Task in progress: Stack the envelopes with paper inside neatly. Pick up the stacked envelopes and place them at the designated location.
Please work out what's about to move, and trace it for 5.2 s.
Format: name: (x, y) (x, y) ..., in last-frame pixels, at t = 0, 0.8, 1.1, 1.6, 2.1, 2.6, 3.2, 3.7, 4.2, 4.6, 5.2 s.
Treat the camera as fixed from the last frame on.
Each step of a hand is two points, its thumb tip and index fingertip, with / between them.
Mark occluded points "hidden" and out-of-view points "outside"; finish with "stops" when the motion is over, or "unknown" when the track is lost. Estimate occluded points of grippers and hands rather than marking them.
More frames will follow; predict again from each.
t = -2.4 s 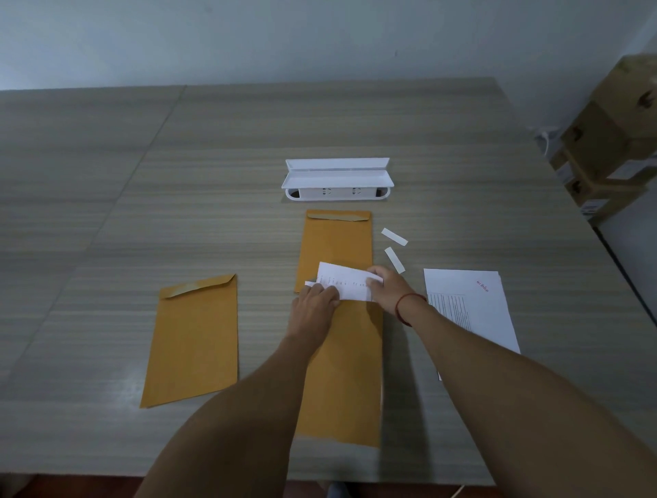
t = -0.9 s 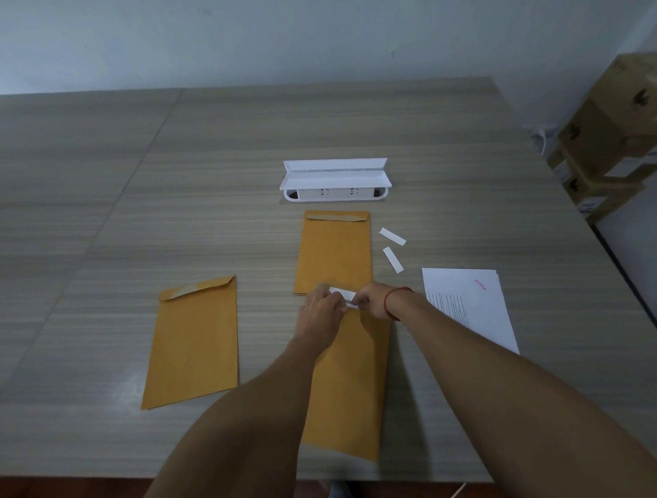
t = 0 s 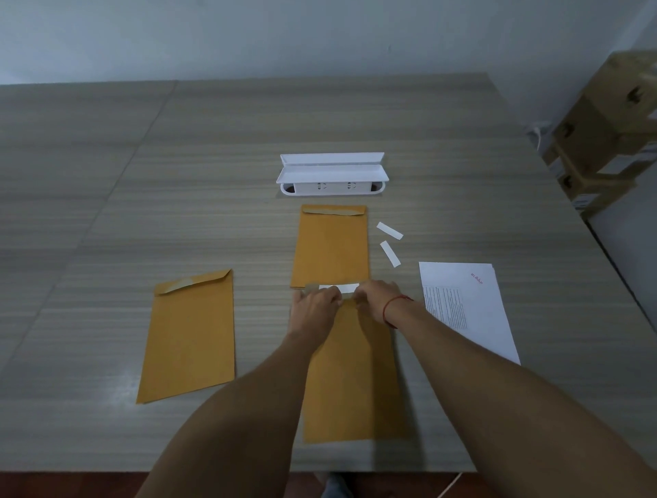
manila envelope: (351, 365) (348, 370) (349, 371) (349, 370) (348, 368) (353, 371) (356, 384) (356, 383) (347, 339) (336, 255) (332, 243)
white adhesive backing strip: (341, 289) (338, 293) (337, 292) (336, 294) (390, 265) stops
left hand: (337, 295)/(337, 300) (333, 316)/(313, 287) (333, 317)/(313, 286) (333, 318)/(313, 287) (335, 318)/(314, 290) (337, 321)/(321, 285) (327, 349)/(315, 319) (339, 353)/(302, 348) (336, 307)/(300, 298) (326, 247)/(297, 235) (306, 236)/(287, 237)
right hand: (361, 300)/(351, 301) (353, 296)/(358, 291) (352, 288)/(351, 294) (352, 288)/(348, 293) (406, 279)/(396, 283) (360, 281)/(365, 291) (361, 321)/(376, 325) (367, 337)/(390, 328) (374, 303)/(374, 289) (368, 247)/(363, 243) (333, 230)/(345, 224)

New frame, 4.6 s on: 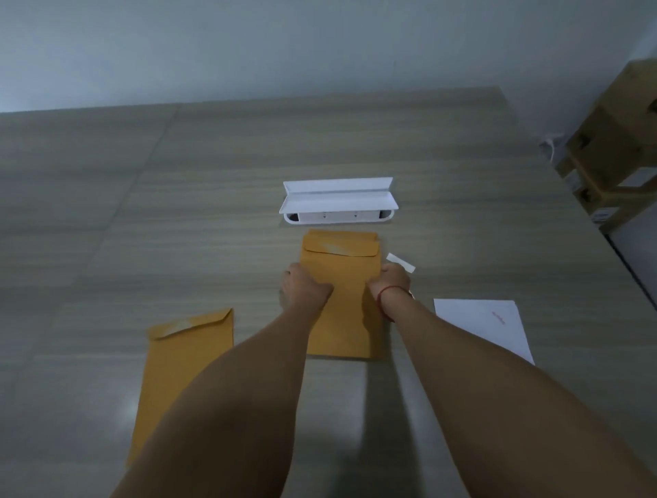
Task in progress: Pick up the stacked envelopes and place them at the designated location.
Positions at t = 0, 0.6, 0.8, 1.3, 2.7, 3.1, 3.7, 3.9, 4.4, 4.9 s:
manila envelope: (343, 294) (338, 277) stops
manila envelope: (180, 365) (180, 365) (180, 365) (190, 384) (354, 415) (354, 419) (354, 412) (363, 414) (347, 382) (347, 382)
printed white paper with red mark: (486, 323) (486, 323) (486, 323) (486, 323) (486, 323) (486, 323) (486, 323) (486, 323) (476, 355) (463, 366)
left hand: (332, 286)/(301, 272) (310, 276)/(291, 275) (250, 315)/(226, 307) (154, 385)/(136, 391) (333, 409)/(296, 395) (335, 382)/(315, 364) (345, 362)/(320, 326) (353, 357)/(336, 331) (452, 360)/(445, 365) (472, 377)/(436, 359)
right hand: (378, 285)/(372, 281) (340, 271)/(353, 261) (286, 302)/(302, 290) (197, 372)/(219, 359) (393, 407)/(395, 392) (383, 382)/(382, 354) (381, 363)/(380, 323) (398, 359)/(387, 329) (507, 374)/(528, 361) (499, 390)/(510, 386)

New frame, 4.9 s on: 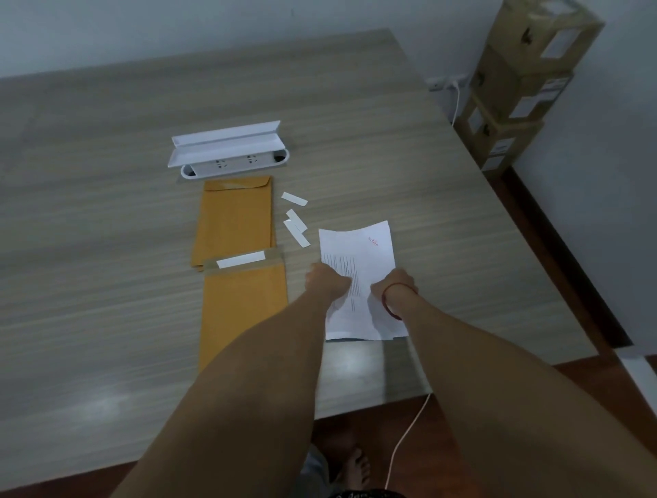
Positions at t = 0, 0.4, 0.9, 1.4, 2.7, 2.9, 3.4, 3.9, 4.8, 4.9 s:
manila envelope: (241, 305) (241, 305) (241, 305) (244, 329) (244, 334) (244, 334) (245, 326) (240, 321) stops
printed white paper with red mark: (359, 280) (339, 275) (255, 260) (268, 212) (262, 202) (260, 206) (253, 218) (247, 222) (246, 237) (248, 242)
left hand: (352, 280)/(327, 275) (316, 273)/(310, 273) (212, 259)/(209, 258) (239, 290)/(225, 269) (244, 300)/(234, 271) (243, 300)/(234, 280) (233, 266)/(235, 270) (230, 259)/(234, 263) (220, 257)/(227, 261) (220, 258)/(226, 261)
right hand: (375, 287)/(388, 284) (352, 278)/(369, 272) (273, 274)/(276, 266) (281, 230)/(282, 225) (266, 228)/(267, 221) (265, 230)/(263, 223) (267, 235)/(267, 232) (255, 224)/(263, 230) (251, 229)/(262, 236) (253, 238)/(264, 244)

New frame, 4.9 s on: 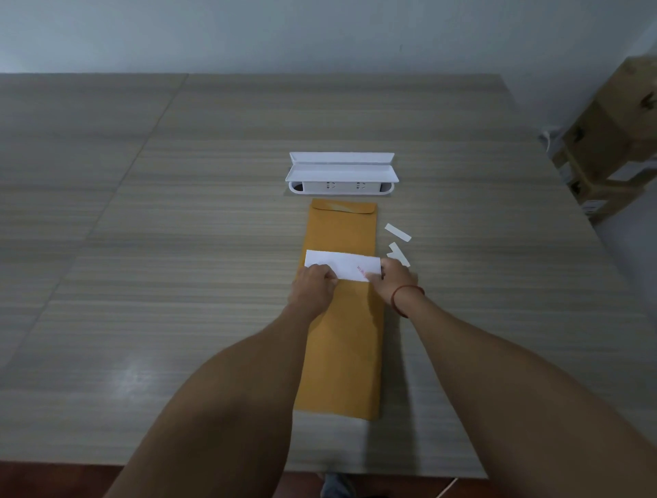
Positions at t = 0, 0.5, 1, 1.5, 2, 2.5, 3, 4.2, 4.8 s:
manila envelope: (342, 347) (342, 351) (339, 354) (341, 349) (353, 354) (356, 360) stops
printed white paper with red mark: (345, 266) (348, 271) (346, 279) hidden hidden hidden hidden hidden hidden
white adhesive backing strip: hidden hidden hidden (356, 278) (356, 278) (356, 278) (359, 285) (357, 286) (368, 287)
left hand: (329, 281)/(334, 285) (332, 287)/(334, 291) (329, 288)/(332, 292) (336, 276)/(336, 274) (339, 284)/(338, 286) (343, 294)/(344, 295) (345, 315)/(331, 281) (348, 316)/(323, 277) (348, 318)/(332, 285)
right hand: (366, 269)/(373, 275) (373, 265)/(365, 268) (364, 284)/(357, 284) (372, 276)/(360, 281) (361, 286)/(356, 291) (374, 298)/(358, 298) (378, 296)/(378, 289) (371, 285)/(379, 280) (381, 290)/(386, 292)

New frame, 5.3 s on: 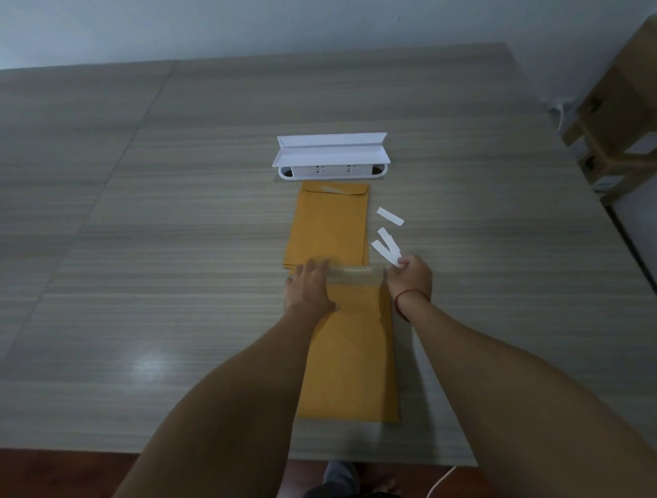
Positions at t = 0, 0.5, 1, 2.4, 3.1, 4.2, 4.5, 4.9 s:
manila envelope: (348, 348) (353, 354) (350, 354) (322, 247) (319, 236) (334, 239) (536, 244) outside
left hand: (339, 305)/(327, 259) (342, 312)/(345, 288) (319, 330)/(326, 291) (319, 231)/(283, 224) (318, 221)/(284, 219) (329, 235)/(291, 226) (541, 224)/(480, 182) outside
right hand: (393, 267)/(395, 263) (364, 290)/(351, 292) (370, 323)/(368, 289) (343, 233)/(355, 234) (323, 217)/(352, 220) (354, 243)/(377, 230) (562, 247)/(605, 236) outside

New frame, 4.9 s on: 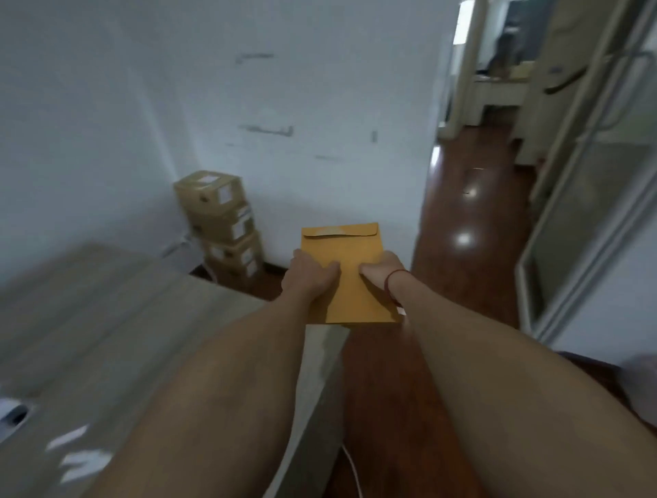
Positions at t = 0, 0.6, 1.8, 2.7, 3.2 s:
manila envelope: (347, 273) outside outside outside outside
left hand: (339, 259)/(299, 253) outside outside outside outside
right hand: (358, 265)/(365, 268) outside outside outside outside

